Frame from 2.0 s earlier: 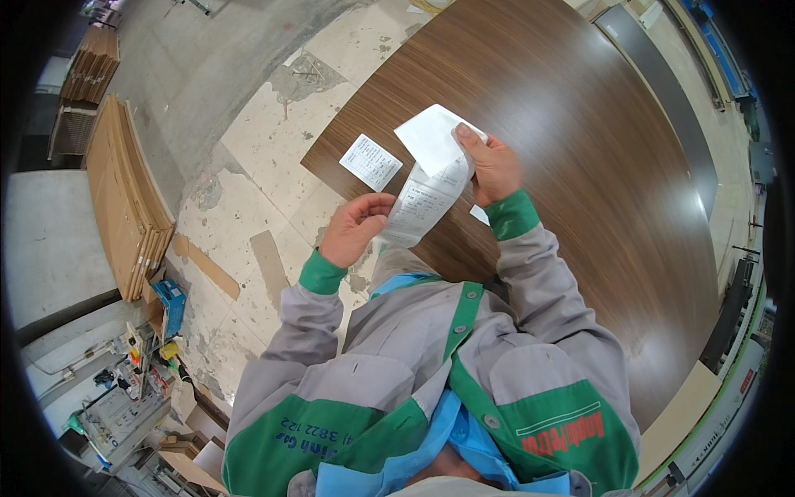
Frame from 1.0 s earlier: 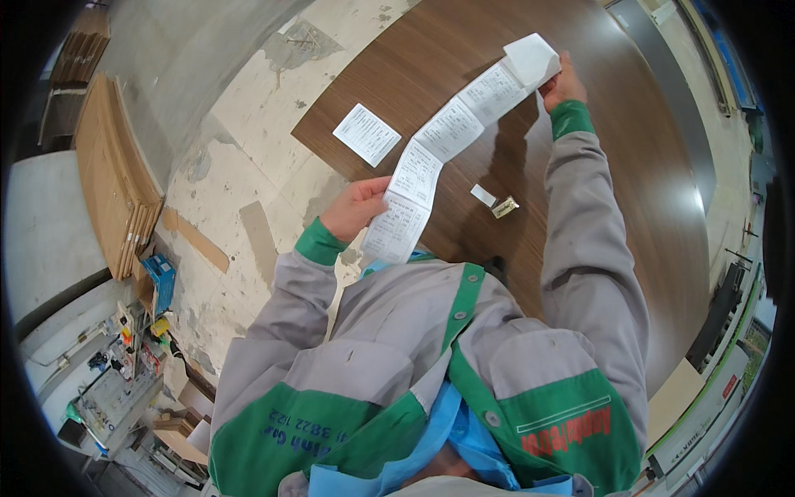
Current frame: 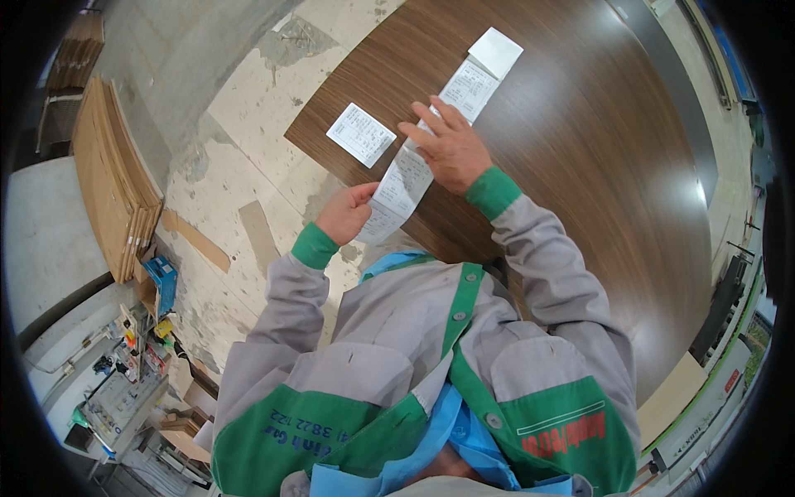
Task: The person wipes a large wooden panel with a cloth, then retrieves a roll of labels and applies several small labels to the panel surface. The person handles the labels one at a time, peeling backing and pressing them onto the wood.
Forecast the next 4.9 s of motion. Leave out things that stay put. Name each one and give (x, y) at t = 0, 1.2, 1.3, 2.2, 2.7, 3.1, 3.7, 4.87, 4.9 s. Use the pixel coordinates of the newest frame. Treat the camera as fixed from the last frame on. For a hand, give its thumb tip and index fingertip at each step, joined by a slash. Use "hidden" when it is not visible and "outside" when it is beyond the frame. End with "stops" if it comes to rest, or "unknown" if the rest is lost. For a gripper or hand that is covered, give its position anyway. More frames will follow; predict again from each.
long folded strip of white printed labels: (465, 94) (473, 114) (473, 115) (483, 119) (477, 115) (493, 125) (502, 110) stops
white printed label: (379, 221) hidden hidden hidden hidden (393, 199) (382, 197) (371, 237) (371, 237)
white printed label: (404, 184) (410, 189) (410, 189) (396, 184) (395, 184) (396, 169) (396, 171) (428, 229) (428, 229)
left hand: (374, 209)/(393, 188) (403, 170)/(410, 179) (402, 169)/(410, 177) (396, 155)/(401, 159) (399, 153)/(400, 162) (400, 171)/(403, 158) (384, 182)/(384, 160) (390, 208)/(390, 212) (390, 208)/(390, 212)
right hand: (423, 150)/(415, 134) (391, 149)/(403, 152) (389, 148)/(400, 153) (400, 145)/(401, 152) (400, 144)/(401, 151) (402, 131)/(408, 140) (398, 147)/(406, 139) (395, 197)/(396, 209) (395, 196)/(397, 209)

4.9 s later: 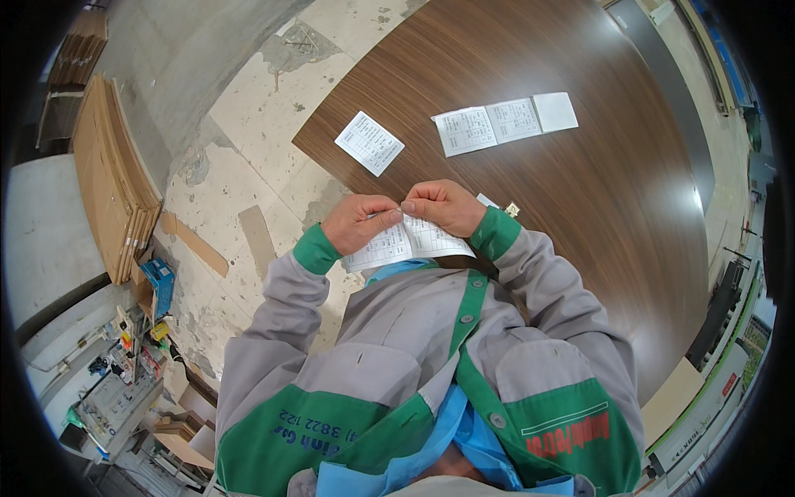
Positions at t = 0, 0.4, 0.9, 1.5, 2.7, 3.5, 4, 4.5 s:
white printed label: (379, 246) (379, 246) (374, 237) (375, 248) (341, 274) (291, 254) (318, 259) (340, 263)
white printed label: (436, 239) (432, 239) (427, 231) (420, 208) (360, 246) (315, 230) (306, 217) (361, 237)
left hand: (399, 217)/(398, 221) (397, 216)/(395, 224) (370, 202)/(378, 202) (381, 206)/(392, 201) (347, 235)/(350, 229) (294, 227)/(299, 222) (310, 248)/(312, 228) (351, 237)/(356, 232)
right hand: (404, 206)/(405, 218) (401, 207)/(401, 219) (413, 189)/(409, 200) (424, 174)/(418, 177) (361, 242)/(361, 234) (329, 233)/(330, 234) (328, 226)/(328, 227) (363, 231)/(373, 222)

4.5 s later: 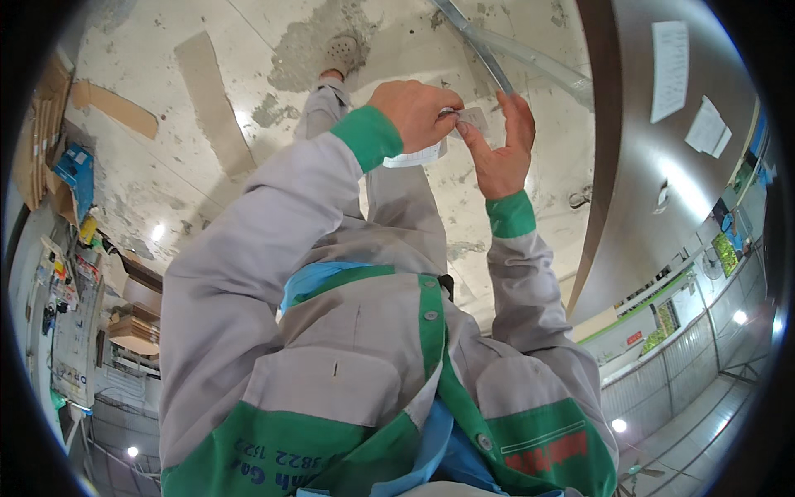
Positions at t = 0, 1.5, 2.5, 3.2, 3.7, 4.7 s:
long folded strip of white printed labels: (708, 129) (708, 129) (708, 129) (708, 129) (707, 124) (724, 150)
white printed label: (414, 154) (363, 141) (385, 63) (689, 153) (677, 105) (670, 119)
white printed label: (470, 122) (539, 74) hidden hidden hidden hidden
left hand: (452, 117)/(453, 107) (366, 105)/(361, 89) (437, 7)/outside (711, 155)/(711, 126) (700, 112)/(694, 78) (694, 116)/(697, 86)
right hand: (481, 116)/(495, 104) (565, 75)/(570, 99) (596, 192)/(582, 173) (692, 182)/(686, 172) (719, 147)/(725, 159) (752, 208)/(751, 206)

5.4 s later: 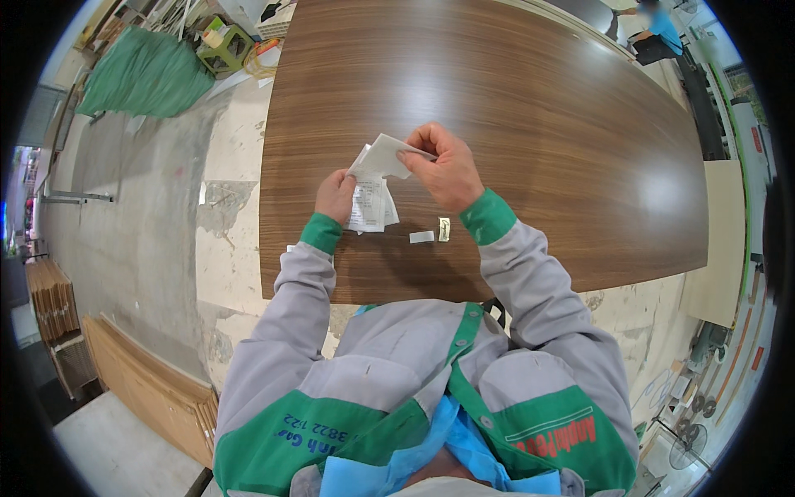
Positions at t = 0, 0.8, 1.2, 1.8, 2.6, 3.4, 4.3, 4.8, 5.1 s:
long folded strip of white printed labels: (376, 176) (390, 158) (387, 187) (395, 207) (406, 195) (405, 213) (379, 441) (334, 427) (332, 417)
left hand: (353, 177)/(358, 175) (373, 187)/(374, 177) (370, 196)/(375, 192) (390, 219)/(398, 211) (396, 202)/(404, 199) (396, 203)/(395, 195) (316, 417)/(335, 396) (317, 367)/(314, 361) (330, 325)/(338, 318)
right hand: (401, 156)/(408, 151) (397, 139)/(403, 132) (395, 162)/(400, 153) (408, 193)/(405, 186) (429, 162)/(439, 148) (414, 210)/(408, 207) (399, 420)/(358, 427) (382, 414)/(373, 400) (364, 408)/(380, 395)

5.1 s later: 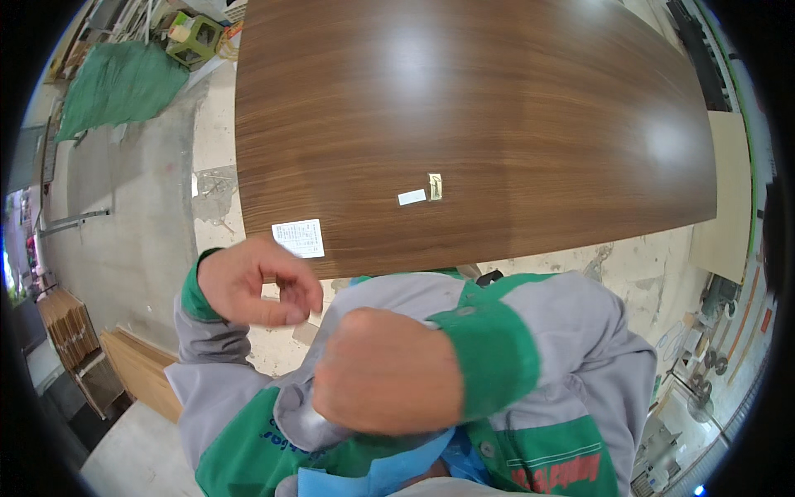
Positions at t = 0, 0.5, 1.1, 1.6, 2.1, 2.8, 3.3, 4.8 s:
small white sticker: (411, 196) (416, 196) (421, 204) (611, 318) (655, 318) (700, 282) (700, 198) (741, 194)
small gold sticker: (435, 186) (435, 186) (486, 217) (615, 324) (648, 327) (685, 310) (713, 269) (737, 194)
left hand: (306, 313)/(315, 305) (417, 207)/(412, 185) (414, 207)/(418, 180) (602, 314)/(598, 314) (650, 317)/(645, 316) (695, 279)/(694, 281) (697, 197)/(696, 190) (738, 198)/(736, 190)
right hand: (350, 405)/(366, 390) (371, 299)/(370, 276) (490, 202)/(490, 198) (621, 329)/(623, 318) (646, 336)/(652, 332) (686, 315)/(685, 312) (715, 271)/(714, 270) (736, 189)/(735, 191)

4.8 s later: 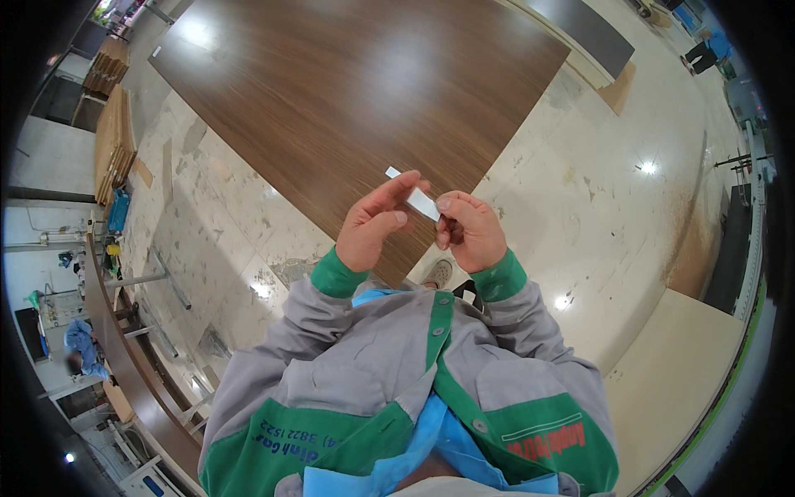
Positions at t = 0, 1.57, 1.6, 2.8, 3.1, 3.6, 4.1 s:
small white sticker: (394, 173) hidden hidden (381, 159) (381, 158) (383, 154) hidden
small gold sticker: (424, 204) (398, 172) (400, 171) (422, 166) (422, 164) stops
left hand: (401, 204)/(414, 180) (404, 169)/(399, 159) (404, 170)/(401, 159) (414, 173)/(415, 163) (414, 171)/(417, 161) stops
right hand: (444, 201)/(438, 208) (430, 173)/(425, 172) (429, 172)/(424, 172) (428, 171)/(424, 169) (429, 168)/(425, 167) (429, 165)/(424, 166) (427, 161)/(421, 163)

